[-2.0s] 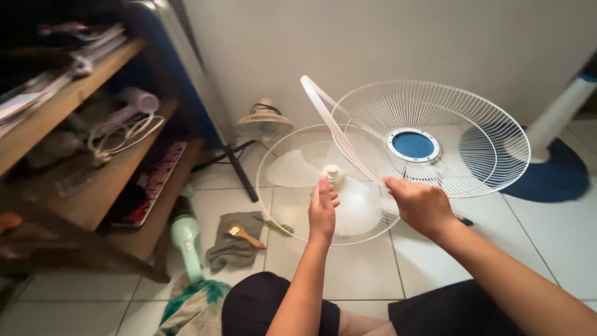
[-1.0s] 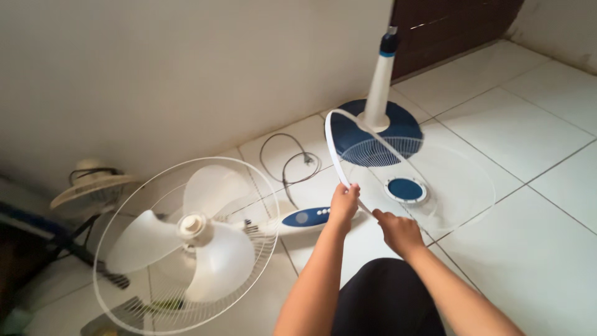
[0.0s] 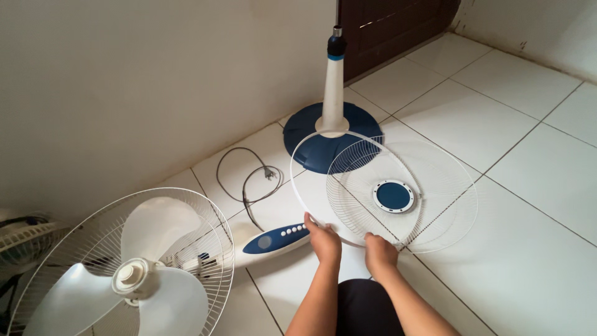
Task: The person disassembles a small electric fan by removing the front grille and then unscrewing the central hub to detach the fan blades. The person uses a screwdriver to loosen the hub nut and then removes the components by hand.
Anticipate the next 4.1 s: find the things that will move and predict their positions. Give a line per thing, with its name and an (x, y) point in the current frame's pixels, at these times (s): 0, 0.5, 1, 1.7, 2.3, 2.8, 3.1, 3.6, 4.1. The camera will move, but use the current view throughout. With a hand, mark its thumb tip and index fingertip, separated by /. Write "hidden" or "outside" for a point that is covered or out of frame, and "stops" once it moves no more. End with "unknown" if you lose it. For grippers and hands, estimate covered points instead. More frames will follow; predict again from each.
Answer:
white wire front grille with blue center: (396, 194) (550, 255) stops
white plastic grille rim ring: (355, 189) (385, 180) (543, 247) stops
fan head with white blades and rear grille: (131, 280) (131, 280) (131, 280) (131, 280) (308, 212) (323, 245) (333, 243) (351, 243) (352, 248)
white hub nut cap: (130, 275) (130, 275) (130, 275) (130, 275) (310, 195) (325, 224) (335, 222) (346, 223) (347, 230)
left hand: (327, 225)/(305, 214) (347, 238)/(344, 232) (347, 229)/(346, 222) (328, 215)/(324, 200) (310, 196)/(302, 187) (326, 228)/(317, 219) (340, 226)/(330, 216) (351, 228)/(343, 217) (350, 239)/(343, 224)
right hand: (372, 241)/(367, 239) (366, 241)/(353, 225) (357, 237)/(351, 217) (346, 226)/(355, 200) (384, 233)/(390, 202) (403, 251)/(401, 221) (397, 236)/(403, 213) (354, 246)/(345, 214) (351, 253)/(347, 220)

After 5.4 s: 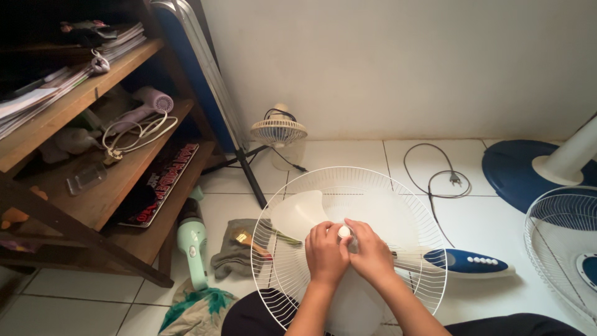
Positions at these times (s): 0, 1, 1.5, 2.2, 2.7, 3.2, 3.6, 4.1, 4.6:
left hand: (348, 239)/(340, 226) (342, 249)/(332, 223) (358, 251)/(339, 223) (344, 242)/(334, 224) (358, 247)/(335, 225) stops
right hand: (346, 244)/(347, 221) (344, 245)/(343, 226) (347, 244)/(349, 232) (337, 234)/(350, 237) (348, 235)/(357, 227) (353, 249)/(350, 229) (352, 245)/(353, 232) (352, 248)/(350, 225) (351, 249)/(352, 230)

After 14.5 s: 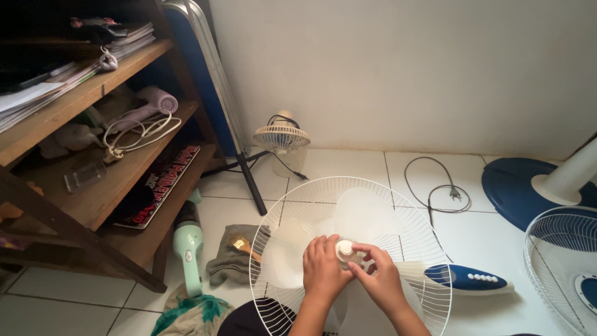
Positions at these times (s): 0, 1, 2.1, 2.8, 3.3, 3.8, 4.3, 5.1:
right hand: (350, 265)/(353, 247) (351, 265)/(356, 241) (351, 264)/(354, 247) (363, 263)/(356, 242) (354, 255)/(353, 245) (346, 255)/(347, 242) (352, 258)/(346, 242) (350, 260)/(342, 248)

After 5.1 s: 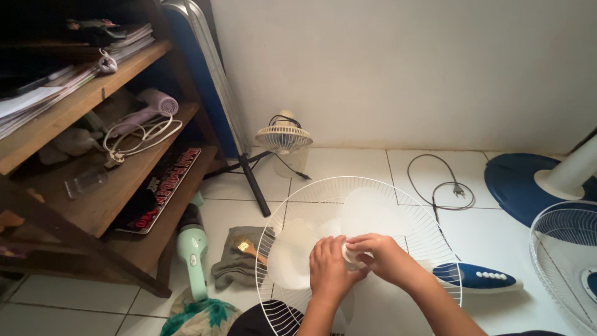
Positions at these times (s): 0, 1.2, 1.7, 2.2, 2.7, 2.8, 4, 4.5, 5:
right hand: (358, 260)/(349, 248) (355, 253)/(362, 248) (349, 254)/(353, 246) (353, 249)/(357, 245) (350, 247)/(354, 241) (349, 249)/(348, 241) (347, 243)/(352, 242) (349, 240)/(360, 247) (349, 242)/(345, 238)

